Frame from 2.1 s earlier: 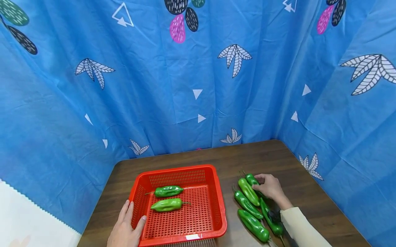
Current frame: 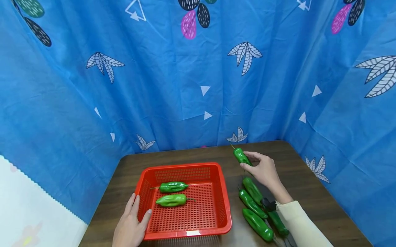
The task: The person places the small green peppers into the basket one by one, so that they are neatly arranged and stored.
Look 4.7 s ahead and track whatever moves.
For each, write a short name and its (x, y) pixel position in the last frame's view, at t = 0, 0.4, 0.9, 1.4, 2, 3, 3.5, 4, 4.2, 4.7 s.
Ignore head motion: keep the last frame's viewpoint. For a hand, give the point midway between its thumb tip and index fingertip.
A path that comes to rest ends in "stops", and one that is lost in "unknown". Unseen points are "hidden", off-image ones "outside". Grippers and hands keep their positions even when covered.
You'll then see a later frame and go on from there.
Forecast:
dark green pepper: (243, 158) (235, 156) (217, 151) (194, 156) (171, 177) (166, 190) (168, 201) (168, 208) (168, 211) (169, 212)
right hand: (242, 159) (234, 157) (215, 152) (192, 159) (168, 180) (163, 194) (164, 204) (163, 212) (164, 214) (165, 217)

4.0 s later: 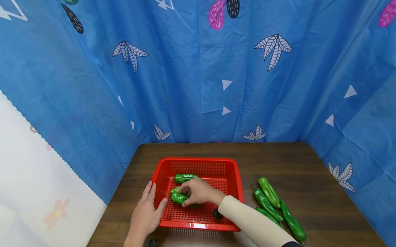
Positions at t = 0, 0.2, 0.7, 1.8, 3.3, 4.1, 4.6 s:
right hand: (179, 203) (179, 205) (180, 208) (179, 205) (179, 181) (203, 157) (230, 148)

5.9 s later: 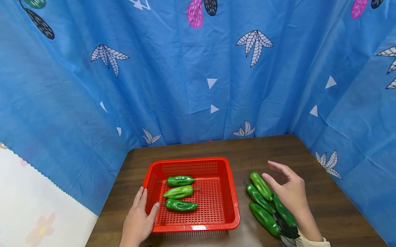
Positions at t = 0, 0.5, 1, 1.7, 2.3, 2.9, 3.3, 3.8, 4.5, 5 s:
long pointed dark green pepper: (283, 211) (283, 211) (283, 211) (283, 211) (284, 211) (283, 210) (284, 210) (283, 209) (286, 207) (287, 201)
right hand: (267, 170) (279, 185) (280, 195) (282, 205) (280, 210) (281, 212) (282, 213) (282, 213) (285, 211) (286, 204)

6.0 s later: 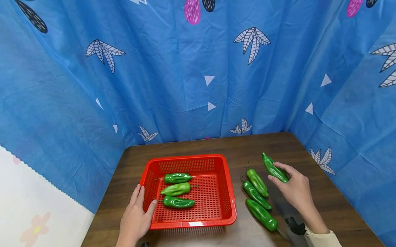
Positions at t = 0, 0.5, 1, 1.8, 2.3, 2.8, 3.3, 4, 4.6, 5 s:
long pointed dark green pepper: (275, 170) (263, 158) (241, 155) (202, 156) (187, 160) (174, 165) (170, 169) (172, 175) (174, 181) (174, 182)
right hand: (273, 172) (259, 158) (237, 156) (198, 157) (182, 163) (169, 169) (165, 172) (168, 179) (170, 185) (171, 186)

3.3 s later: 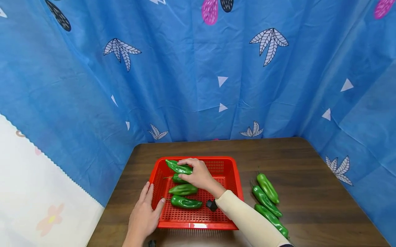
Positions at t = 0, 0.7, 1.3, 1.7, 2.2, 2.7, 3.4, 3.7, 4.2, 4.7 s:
long pointed dark green pepper: (181, 169) (182, 175) (184, 180) (184, 182) (184, 181) (184, 181) (185, 181) stops
right hand: (176, 171) (178, 178) (179, 185) (180, 186) (180, 185) (180, 185) (180, 181) (182, 174) (186, 166) (201, 152)

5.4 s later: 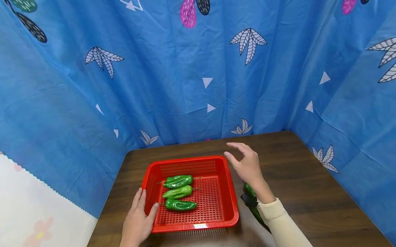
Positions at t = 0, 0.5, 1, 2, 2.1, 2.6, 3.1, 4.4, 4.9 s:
light green pepper: (259, 183) (259, 183) (259, 183) (259, 183) (259, 183) (257, 181) (258, 180) (258, 180) (249, 189)
right hand: (225, 150) (251, 153) (261, 162) (262, 173) (261, 174) (261, 179) (262, 182) (263, 181) (257, 182)

